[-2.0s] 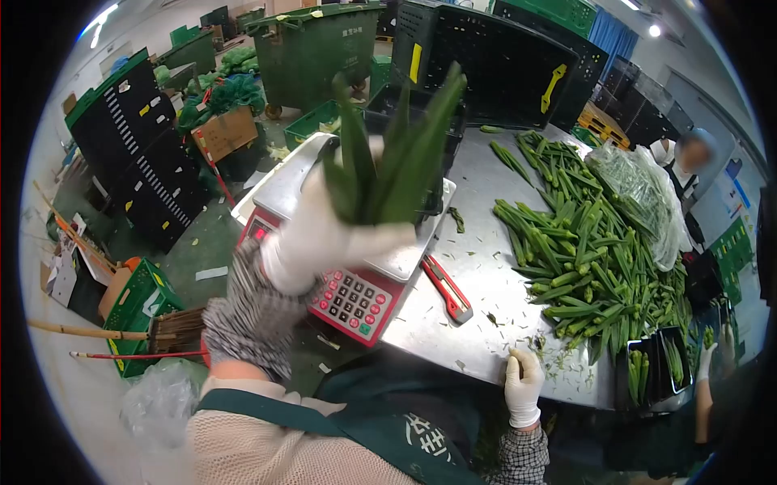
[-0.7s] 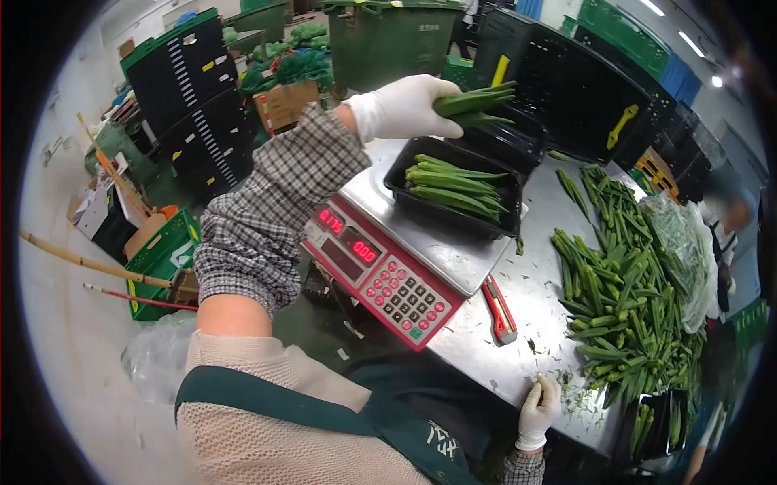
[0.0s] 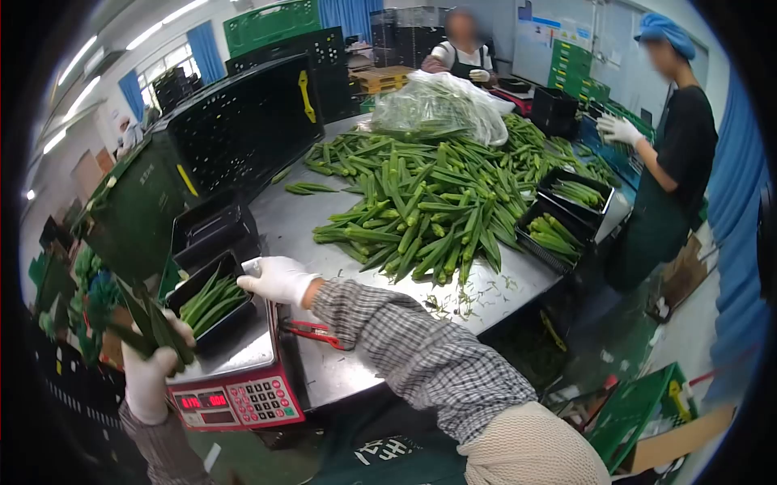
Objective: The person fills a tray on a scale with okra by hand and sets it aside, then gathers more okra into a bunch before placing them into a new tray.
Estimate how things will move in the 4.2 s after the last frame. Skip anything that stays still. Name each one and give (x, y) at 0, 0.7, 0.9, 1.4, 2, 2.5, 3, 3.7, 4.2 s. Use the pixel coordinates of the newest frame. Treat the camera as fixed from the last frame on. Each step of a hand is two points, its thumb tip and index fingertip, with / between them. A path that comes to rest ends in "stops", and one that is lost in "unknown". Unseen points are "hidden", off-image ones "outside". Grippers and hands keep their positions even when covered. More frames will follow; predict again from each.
black plastic tray: (211, 304) (382, 274) (528, 229) (556, 230) stops
black plastic tray: (211, 223) (211, 223) (211, 223) (211, 223) (211, 223) (206, 215) (189, 319) (197, 320) (197, 320)
bunch of green okra: (151, 327) (316, 361) (361, 348) (370, 333) (377, 334) (367, 344) (384, 357) (197, 311) (197, 318)
left hand: (172, 351)/(168, 317) (337, 390)/(345, 353) (373, 357)/(382, 338) (375, 329)/(382, 320) (376, 338)/(391, 330) (366, 342)/(380, 341) (386, 348)/(386, 336) (195, 330)/(180, 302) (261, 367)/(253, 340)
right hand: (241, 282)/(249, 274) (448, 260)/(446, 267) (577, 254)/(576, 261) (598, 239)/(603, 244) (241, 228)/(230, 208) (218, 229)/(221, 222) (202, 354)/(185, 320) (430, 334)/(427, 331) (373, 243)/(371, 229)

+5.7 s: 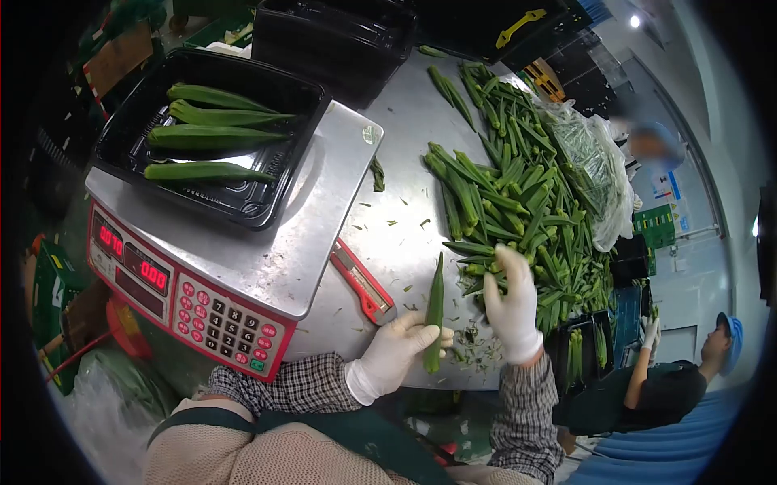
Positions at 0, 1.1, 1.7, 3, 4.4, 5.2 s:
bunch of green okra: (435, 313) (492, 379) (494, 411) (498, 431) stops
left hand: (434, 326)/(442, 321) (485, 391)/(493, 370) (490, 419)/(491, 409) (482, 442)/(482, 441) (481, 441)/(483, 444) (485, 438)/(488, 449)
right hand: (488, 278)/(502, 250) (469, 398)/(484, 378) (519, 434)/(503, 419) (522, 434)/(506, 420) (531, 433)/(506, 419) (513, 421)/(515, 406)

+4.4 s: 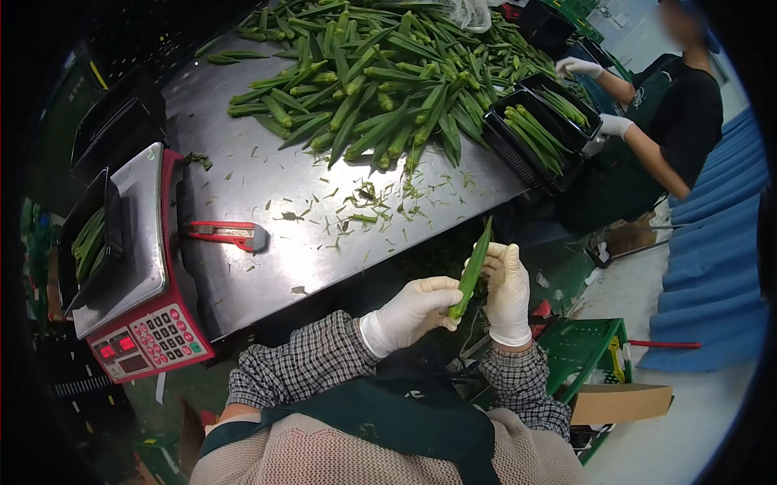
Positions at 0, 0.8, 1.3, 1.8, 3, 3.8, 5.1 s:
bunch of green okra: (471, 270) (462, 273) (333, 214) (260, 236) (258, 242) (273, 235) (271, 236)
left hand: (456, 293)/(468, 295) (447, 287)/(472, 298) (356, 235)/(367, 223) (284, 232)/(293, 235) (277, 233)/(293, 231) (279, 233)/(297, 218) (272, 229)/(296, 211)
right hand: (518, 245)/(479, 248) (479, 245)/(477, 227) (413, 211)/(409, 199) (248, 96)/(260, 72) (366, 98)/(366, 80) (332, 207)/(308, 200) (332, 153)/(332, 157)

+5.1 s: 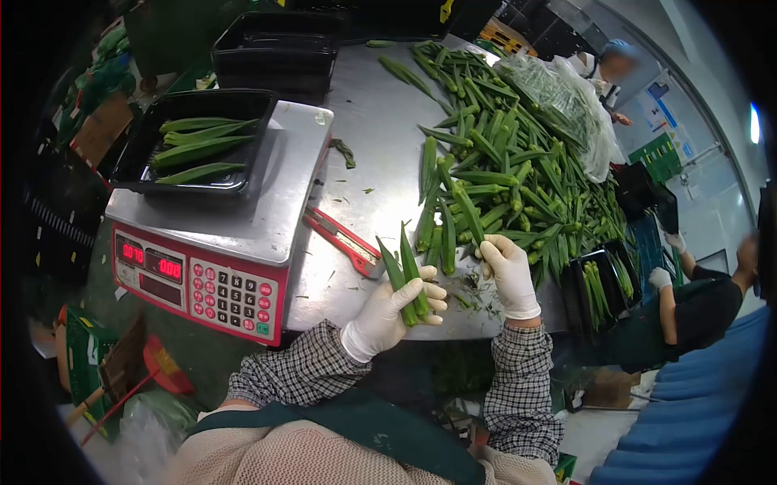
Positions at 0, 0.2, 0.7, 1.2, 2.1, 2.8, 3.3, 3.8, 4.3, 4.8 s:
bunch of green okra: (404, 279) (405, 280) (414, 292) (411, 280) (400, 279) (405, 281) (419, 291) (404, 282) stops
left hand: (418, 279)/(431, 271) (417, 281)/(432, 272) (421, 286)/(444, 290) (425, 295)/(433, 285) (418, 288)/(425, 277) (418, 283)/(430, 278) (415, 283)/(444, 290) (417, 294)/(429, 276) (415, 288)/(431, 275) (417, 286)/(432, 274)
right hand: (482, 243)/(475, 243) (493, 250)/(477, 256) (476, 298)/(466, 293) (460, 262)/(470, 241) (422, 275)/(443, 242) (483, 276)/(469, 263) (470, 301)/(462, 284) (413, 236)/(430, 206) (483, 266)/(467, 249) (480, 272)/(464, 256)

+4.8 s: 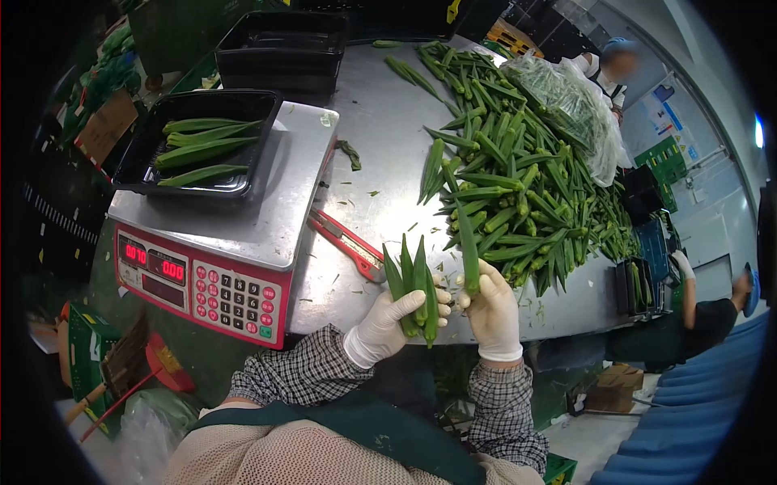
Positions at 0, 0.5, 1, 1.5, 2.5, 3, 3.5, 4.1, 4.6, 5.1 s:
green okra pod: hidden hidden hidden (474, 202) (471, 298) hidden hidden hidden hidden hidden
left hand: (422, 292)/(437, 279) (420, 298)/(434, 276) (419, 301)/(433, 277) (412, 295)/(433, 275) (435, 319)/(447, 295) (434, 317)/(443, 297) (431, 309)/(448, 290) (433, 311)/(448, 291) (436, 313)/(444, 290) (437, 311)/(452, 290)
right hand: (486, 278)/(470, 261) (480, 239)/(480, 223) (431, 188)/(426, 178) (518, 187)/(509, 172) (492, 258)/(472, 229) (477, 219)/(478, 205) (463, 278)/(446, 261) (482, 282)/(460, 266) (488, 287)/(466, 273) (469, 274)/(456, 261)

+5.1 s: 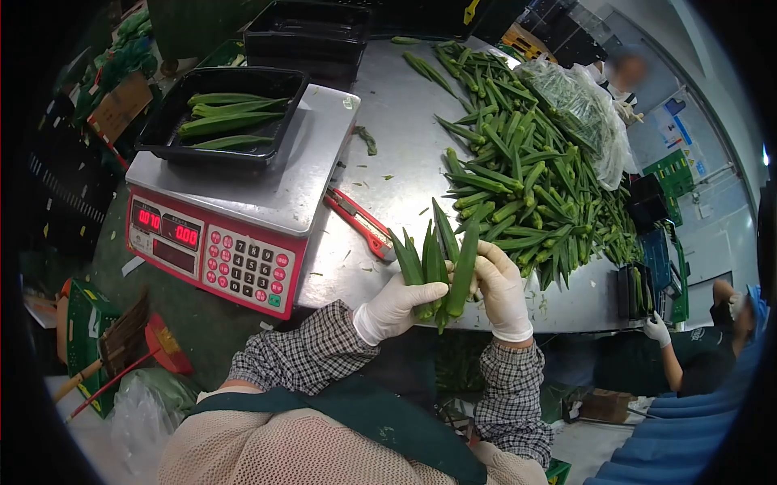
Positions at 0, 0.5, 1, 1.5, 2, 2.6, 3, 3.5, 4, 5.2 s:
bunch of green okra: (429, 274) (425, 267) (415, 262) (415, 264) (416, 261) (362, 325) (221, 72) (195, 105) (207, 102) (222, 99)
left hand: (446, 287)/(460, 270) (445, 285)/(458, 271) (430, 278)/(444, 261) (427, 276)/(443, 261) (430, 271)/(446, 254) (393, 382)/(412, 329) (191, 105)/(208, 47) (169, 64)/(185, 22) (192, 118)/(190, 83) (173, 82)/(177, 71)
right hand: (477, 255)/(465, 243) (462, 286)/(459, 256) (484, 260)/(486, 241) (478, 259)/(472, 248) (483, 269)/(470, 257) (463, 314)/(463, 294) (449, 304)/(445, 293) stops

